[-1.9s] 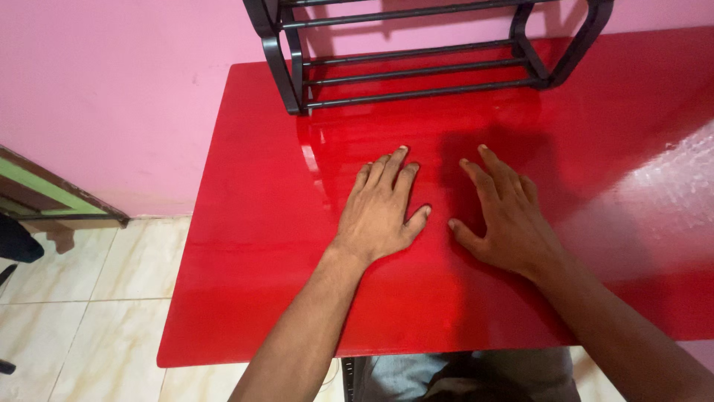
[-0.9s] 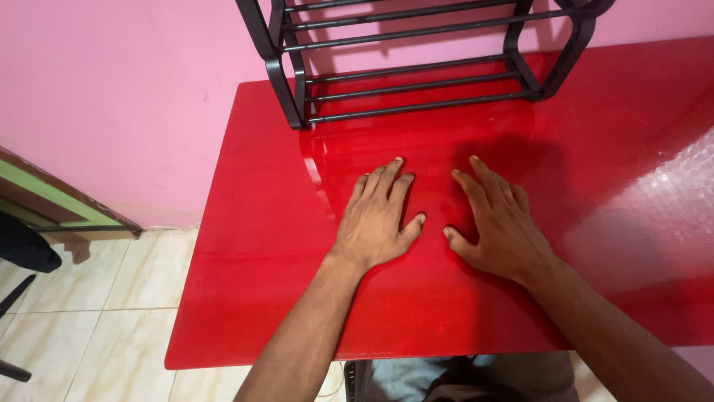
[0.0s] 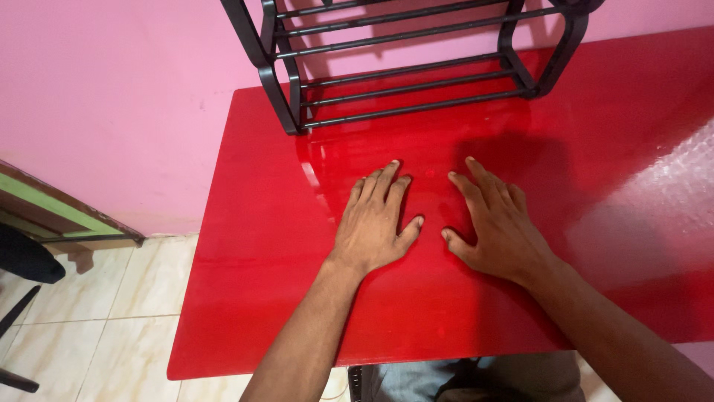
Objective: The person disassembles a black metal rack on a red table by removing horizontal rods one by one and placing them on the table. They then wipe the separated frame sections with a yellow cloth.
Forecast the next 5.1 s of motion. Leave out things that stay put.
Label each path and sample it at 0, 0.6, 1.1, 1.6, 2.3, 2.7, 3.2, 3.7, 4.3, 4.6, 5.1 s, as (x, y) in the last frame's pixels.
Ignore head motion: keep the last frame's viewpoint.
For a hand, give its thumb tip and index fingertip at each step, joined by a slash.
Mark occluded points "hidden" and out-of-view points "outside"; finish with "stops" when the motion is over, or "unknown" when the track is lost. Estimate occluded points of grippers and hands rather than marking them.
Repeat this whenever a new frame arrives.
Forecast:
yellow cloth with black trim: hidden hidden hidden outside outside outside outside outside (446, 178) (448, 182) (432, 189)
left hand: (418, 220)/(404, 176) (420, 220)/(404, 175) (421, 206)/(404, 160) (420, 164)/(402, 113) (447, 100)/(445, 46) (486, 22)/outside (390, 7)/outside outside (392, 220)/(395, 205) (392, 195)/(385, 185) (388, 207)/(378, 176)
right hand: (449, 238)/(457, 172) (450, 237)/(457, 174) (456, 223)/(468, 158) (477, 175)/(497, 103) (521, 112)/(554, 39) (562, 39)/outside outside outside (504, 185)/(494, 184) (512, 188)/(499, 165) (465, 190)/(455, 170)

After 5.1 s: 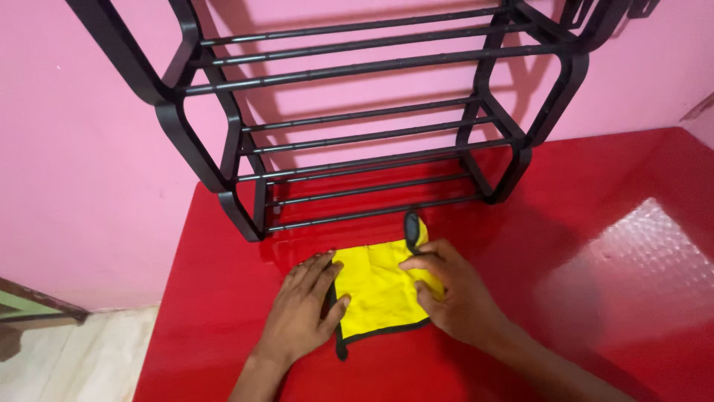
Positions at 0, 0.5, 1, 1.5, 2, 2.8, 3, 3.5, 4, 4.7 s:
yellow cloth with black trim: (385, 287) (367, 290) (371, 286) (372, 290) (368, 291) (378, 291) (415, 276) (424, 279) (406, 288) (381, 269)
left hand: (345, 299)/(335, 265) (334, 295)/(323, 251) (313, 300)/(317, 248) (346, 289)/(339, 256) (336, 284)/(330, 285) (323, 255)/(320, 241) (347, 258)/(339, 241) (395, 252)/(380, 243) (393, 260)/(389, 246) (345, 247)/(344, 213)
right hand: (417, 286)/(406, 267) (387, 304)/(365, 285) (344, 343)/(331, 294) (391, 275)/(378, 254) (374, 317)/(371, 292) (424, 262)/(419, 275) (472, 242)/(467, 247) (461, 288)/(460, 275) (413, 304)/(430, 261) (430, 253)/(436, 213)

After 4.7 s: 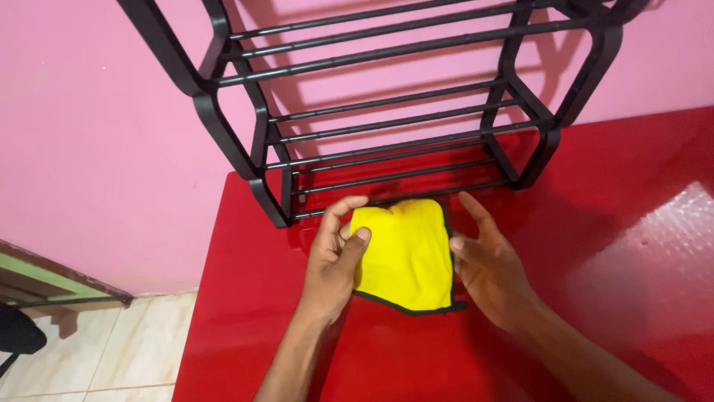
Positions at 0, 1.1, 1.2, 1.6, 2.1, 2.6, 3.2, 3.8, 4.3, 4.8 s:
yellow cloth with black trim: (404, 255) (411, 264) (411, 270) (406, 285) (401, 272) stops
thin black rod: (404, 49) (404, 49) (404, 49) (404, 49) (404, 49) (404, 49) (404, 49) (384, 47) (377, 58) (373, 58)
left hand: (368, 231)/(367, 198) (361, 236)/(365, 236) (366, 237)/(365, 234) (371, 269)/(359, 233) (397, 292)/(380, 252) (382, 223)/(362, 174) (479, 106)/(490, 57) (565, 29)/(570, 3) (559, 39)/(550, 28) (544, 40)/(573, 7)
right hand: (453, 239)/(460, 199) (439, 226)/(437, 228) (436, 231)/(436, 221) (429, 263)/(430, 214) (412, 298)/(408, 251) (457, 218)/(472, 157) (591, 71)/outside (598, 41)/outside (599, 40)/outside (560, 84)/(631, 21)

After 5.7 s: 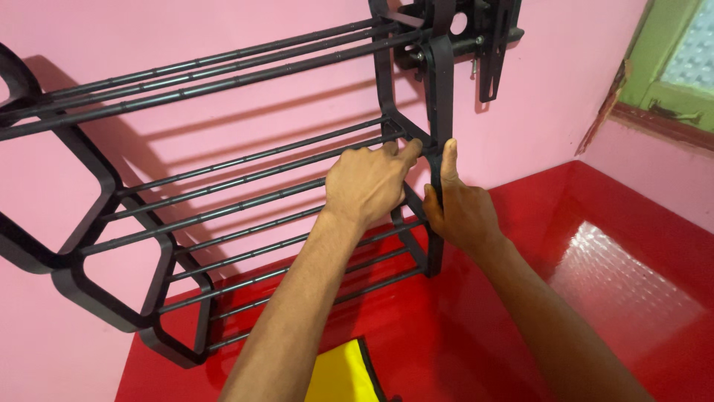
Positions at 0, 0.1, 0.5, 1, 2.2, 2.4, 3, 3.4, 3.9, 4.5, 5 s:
thin black rod: (261, 199) (257, 202) (256, 200) (264, 200) (270, 186) (265, 183) (269, 193) (264, 198) (264, 198) (248, 207) (247, 201)
left hand: (394, 174)/(413, 143) (399, 170)/(415, 143) (425, 172)/(413, 153) (418, 158)/(415, 148) (387, 150)/(389, 135) (392, 137)/(383, 128) (369, 179)/(368, 148) (197, 242)/(178, 218) (98, 279)/(54, 262) (112, 283)/(63, 255) (107, 290)/(51, 255)
right hand: (429, 190)/(460, 141) (429, 191)/(461, 141) (431, 188)/(464, 141) (432, 188)/(465, 142) (430, 187)/(464, 139) (429, 189)/(463, 141) (429, 188)/(461, 140) (381, 208)/(378, 192) (161, 258)/(140, 235) (128, 265)/(121, 241) (127, 280)/(132, 253)

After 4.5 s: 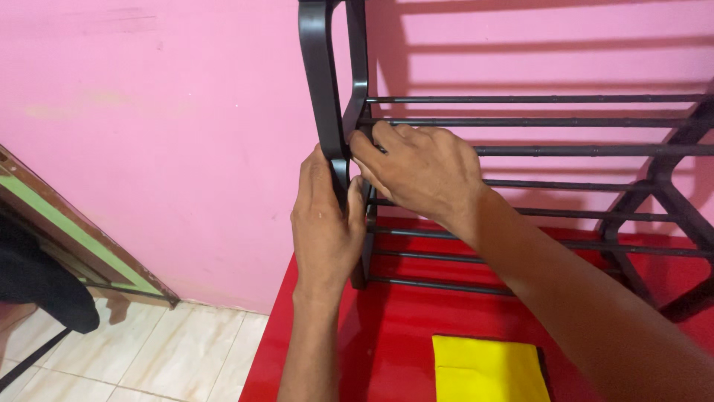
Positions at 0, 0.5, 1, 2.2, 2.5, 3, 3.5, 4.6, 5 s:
thin black rod: (541, 151) (558, 144) (593, 223) (484, 341) stops
thin black rod: (535, 122) (535, 122) (535, 122) (535, 122) (550, 117) (547, 112) (554, 106) (585, 101) (581, 105)
left hand: (356, 180)/(330, 135) (352, 185)/(327, 132) (335, 188)/(330, 133) (356, 185)/(334, 134) (357, 185)/(336, 134) (358, 188)/(336, 133) (356, 188)/(335, 133) (358, 187)/(334, 131) (360, 193)/(331, 143)
right hand: (362, 166)/(367, 139) (360, 180)/(371, 155) (392, 316)/(365, 283) (394, 150)/(395, 120) (377, 124)/(380, 111) (375, 124)/(383, 108) (376, 133)/(378, 107) (379, 105)/(380, 92) (439, 120)/(419, 79)

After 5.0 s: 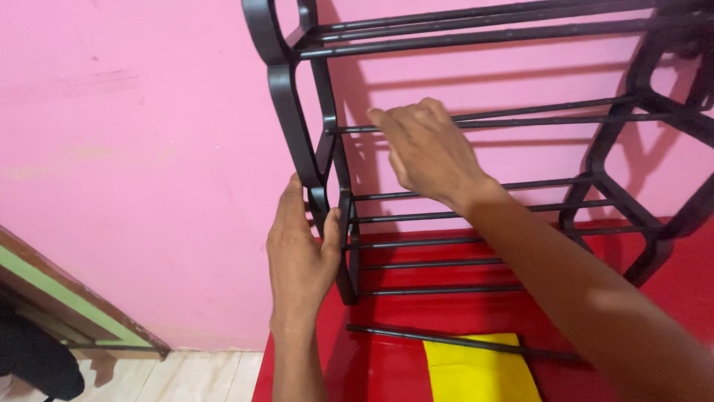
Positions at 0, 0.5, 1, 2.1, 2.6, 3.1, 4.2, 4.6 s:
thin black rod: (500, 123) (493, 112) (472, 119) (425, 162) (455, 317) (451, 324) (476, 327) (476, 327)
left hand: (334, 212)/(304, 172) (413, 214)/(409, 177) (593, 149)/(611, 113) (587, 168)/(575, 162) (639, 321)/(626, 309) (580, 336)/(579, 325) (603, 112)/(598, 102) (618, 108)/(597, 99)
right hand: (396, 145)/(374, 114) (568, 172)/(558, 145) (619, 200)/(608, 177) (658, 207)/(654, 190) outside (680, 212)/(657, 214) (625, 214)/(606, 196) (622, 211)/(602, 200)

